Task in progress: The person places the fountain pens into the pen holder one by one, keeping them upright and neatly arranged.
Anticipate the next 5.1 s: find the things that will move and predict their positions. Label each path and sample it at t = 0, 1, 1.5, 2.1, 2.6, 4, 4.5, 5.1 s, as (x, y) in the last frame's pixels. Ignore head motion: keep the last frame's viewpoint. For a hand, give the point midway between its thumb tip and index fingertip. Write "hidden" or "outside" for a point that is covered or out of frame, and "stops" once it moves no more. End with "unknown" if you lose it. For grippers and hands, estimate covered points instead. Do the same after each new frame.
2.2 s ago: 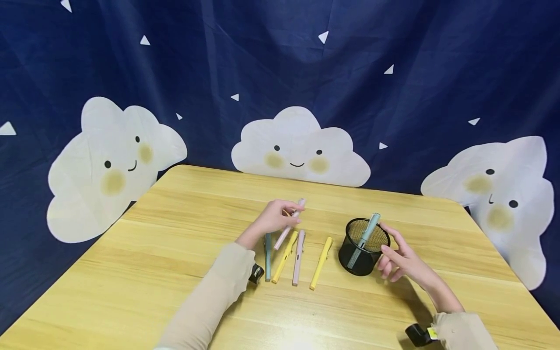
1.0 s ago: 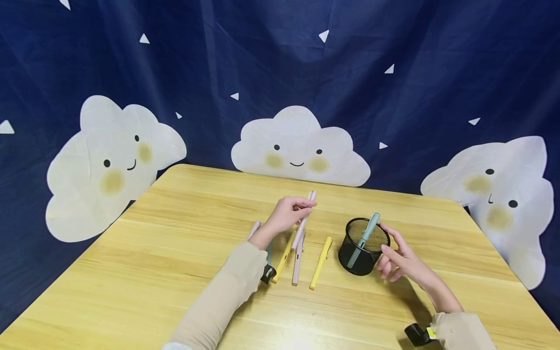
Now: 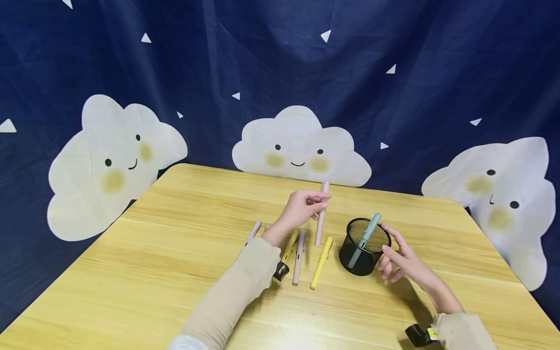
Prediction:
pale pink fountain pen: (322, 214) (340, 207) (350, 207) (357, 206) (356, 214) (356, 226) (356, 227) (355, 233)
left hand: (328, 202) (346, 194) (357, 194) (362, 193) (363, 202) (363, 207) (364, 208) (365, 213)

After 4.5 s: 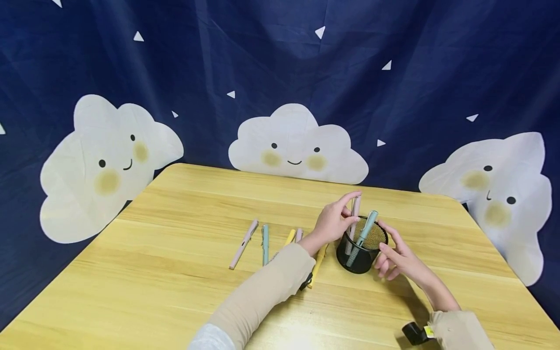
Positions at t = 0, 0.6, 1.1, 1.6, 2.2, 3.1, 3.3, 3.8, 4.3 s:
pale pink fountain pen: (353, 226) (352, 232) (352, 234) (356, 237) stops
left hand: (361, 206) (361, 211) (362, 210) (359, 209) (355, 212) (344, 210) (341, 210) (338, 208) (329, 206)

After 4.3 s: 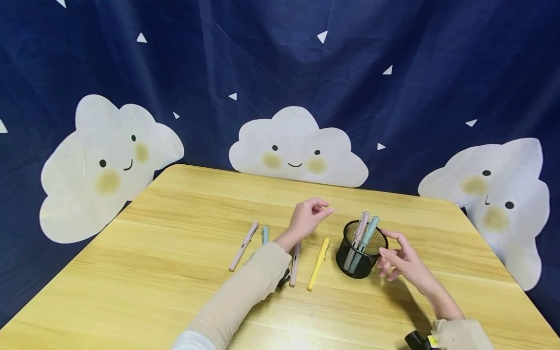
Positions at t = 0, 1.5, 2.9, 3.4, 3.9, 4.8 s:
left hand: (330, 209) (299, 206) (269, 212) (263, 216) (257, 221) (255, 231)

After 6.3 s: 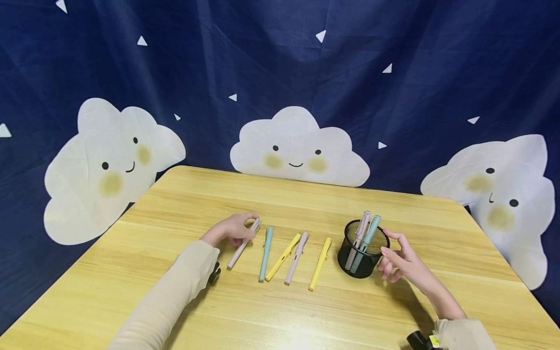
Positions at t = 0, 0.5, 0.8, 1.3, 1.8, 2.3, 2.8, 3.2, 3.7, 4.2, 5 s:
pale pink fountain pen: (244, 243) (246, 241) (247, 240) (252, 237) (257, 234) (263, 231) (270, 230) (279, 226) (287, 225) (296, 224) (306, 225)
left hand: (254, 229) (255, 224) (254, 223) (258, 220) (264, 215) (271, 214) (278, 210) (286, 207) (295, 205) (303, 205) (314, 203)

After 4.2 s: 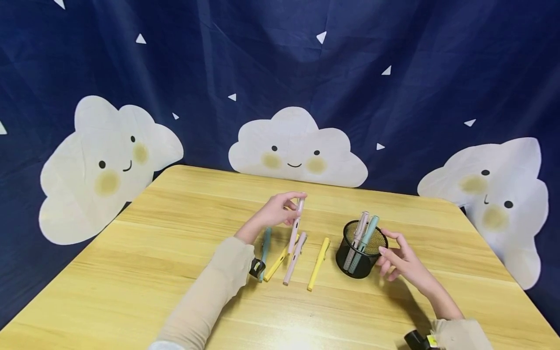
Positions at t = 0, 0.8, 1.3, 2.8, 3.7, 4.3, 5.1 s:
pale pink fountain pen: (296, 225) (306, 225) (311, 225) (341, 213) (351, 217) (353, 228) (352, 236)
left hand: (303, 205) (313, 204) (318, 204) (341, 189) (354, 197) (360, 208) (359, 213)

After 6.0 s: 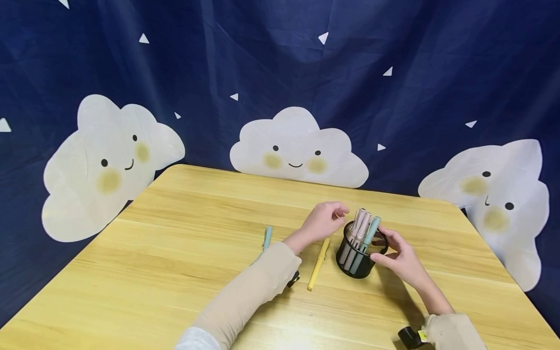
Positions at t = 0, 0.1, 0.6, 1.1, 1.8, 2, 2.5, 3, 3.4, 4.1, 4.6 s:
left hand: (346, 216) (344, 216) (335, 215) (325, 215) (313, 212) (311, 212) (302, 211) (293, 212) (288, 212) (282, 215) (280, 220)

